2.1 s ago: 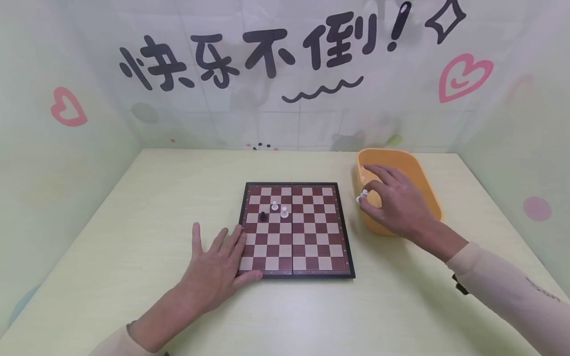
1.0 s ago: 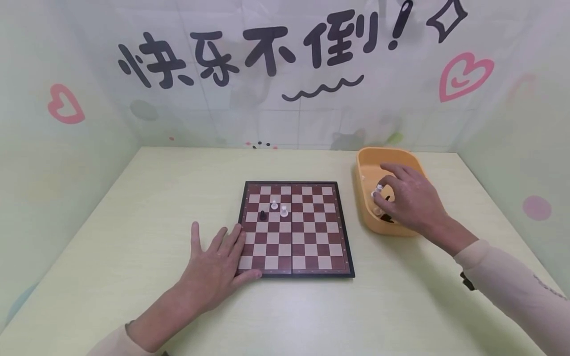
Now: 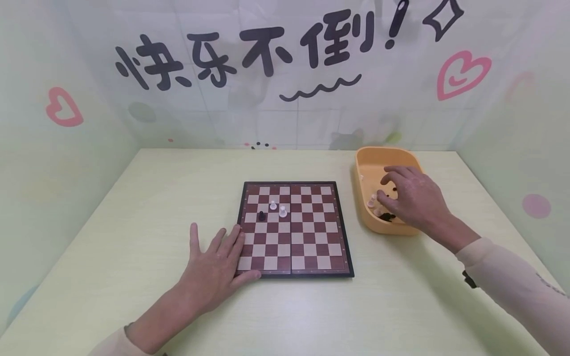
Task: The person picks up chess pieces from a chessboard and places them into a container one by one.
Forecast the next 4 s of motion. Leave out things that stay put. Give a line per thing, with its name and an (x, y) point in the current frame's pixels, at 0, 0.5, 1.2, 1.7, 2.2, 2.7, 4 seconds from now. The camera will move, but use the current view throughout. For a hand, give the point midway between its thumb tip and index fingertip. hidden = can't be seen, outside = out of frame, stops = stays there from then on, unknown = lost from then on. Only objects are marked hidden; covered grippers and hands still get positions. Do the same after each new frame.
right hand: (374, 189) (371, 192) (357, 192) (341, 192) (329, 193) (316, 198) (287, 203)

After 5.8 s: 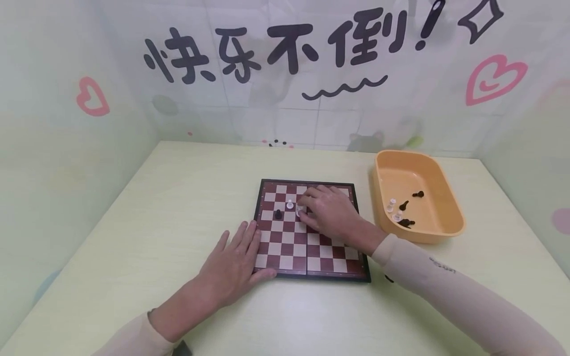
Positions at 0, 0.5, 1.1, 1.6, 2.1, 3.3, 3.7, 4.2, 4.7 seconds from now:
tall white chess piece: (300, 211) (300, 210) (301, 210) (302, 219) (314, 225) (349, 232) (364, 227) (380, 217) (392, 210)
right hand: (291, 207) (292, 208) (294, 207) (293, 216) (306, 221) (342, 230) (358, 225) (374, 218) (387, 213)

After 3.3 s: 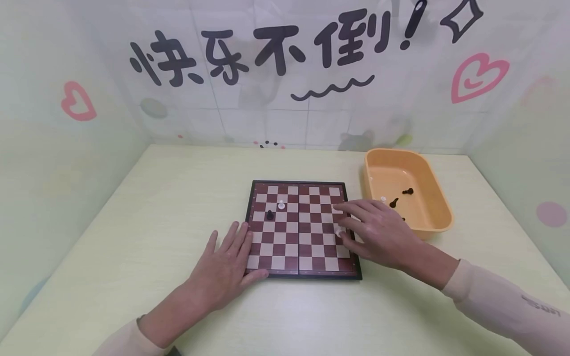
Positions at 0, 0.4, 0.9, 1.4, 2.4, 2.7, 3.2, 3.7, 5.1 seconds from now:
tall white chess piece: (339, 231) (354, 225) (370, 215) (381, 208) (403, 201) (394, 200) stops
right hand: (332, 229) (348, 224) (363, 216) (376, 211) (396, 199) (396, 200) (385, 208) (370, 203) (335, 207)

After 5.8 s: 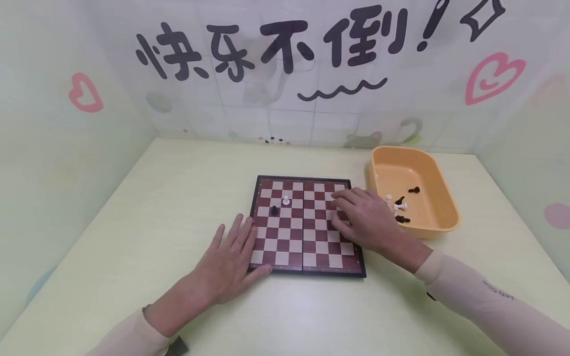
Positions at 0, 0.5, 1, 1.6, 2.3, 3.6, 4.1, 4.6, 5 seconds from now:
white chess pawn: (286, 200) (286, 200) (286, 200) (286, 200) (286, 200) (282, 203) (287, 204) (296, 204) (296, 211)
right hand: (324, 210) (313, 211) (306, 207) (293, 198) (280, 193) (277, 201) (282, 203) (287, 202) (288, 208)

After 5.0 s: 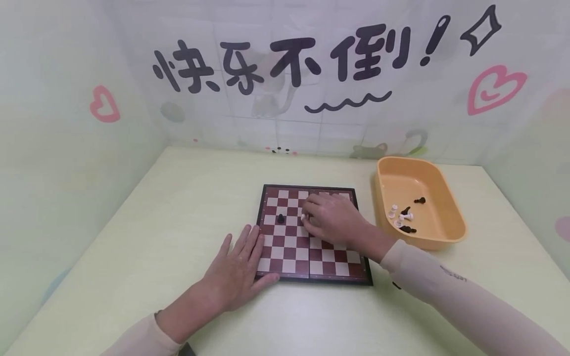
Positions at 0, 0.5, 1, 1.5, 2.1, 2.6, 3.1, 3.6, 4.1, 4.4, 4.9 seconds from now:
white chess pawn: (304, 218) (318, 225) (326, 233) (329, 232) (334, 232) (342, 237) (350, 240) (369, 239) (388, 225) (395, 221) (411, 216)
right hand: (295, 216) (310, 226) (318, 230) (320, 232) (326, 231) (333, 236) (343, 240) (362, 239) (383, 228) (388, 224) (403, 218)

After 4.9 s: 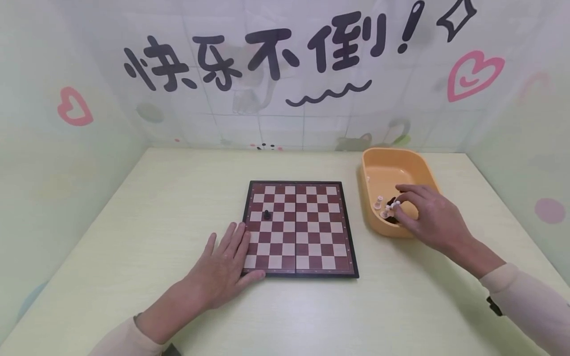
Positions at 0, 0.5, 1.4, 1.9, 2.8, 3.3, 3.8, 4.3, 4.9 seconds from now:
right hand: (389, 208) (393, 202) (370, 210) (366, 210) (327, 213) (314, 201) (302, 208) (287, 213) (275, 212)

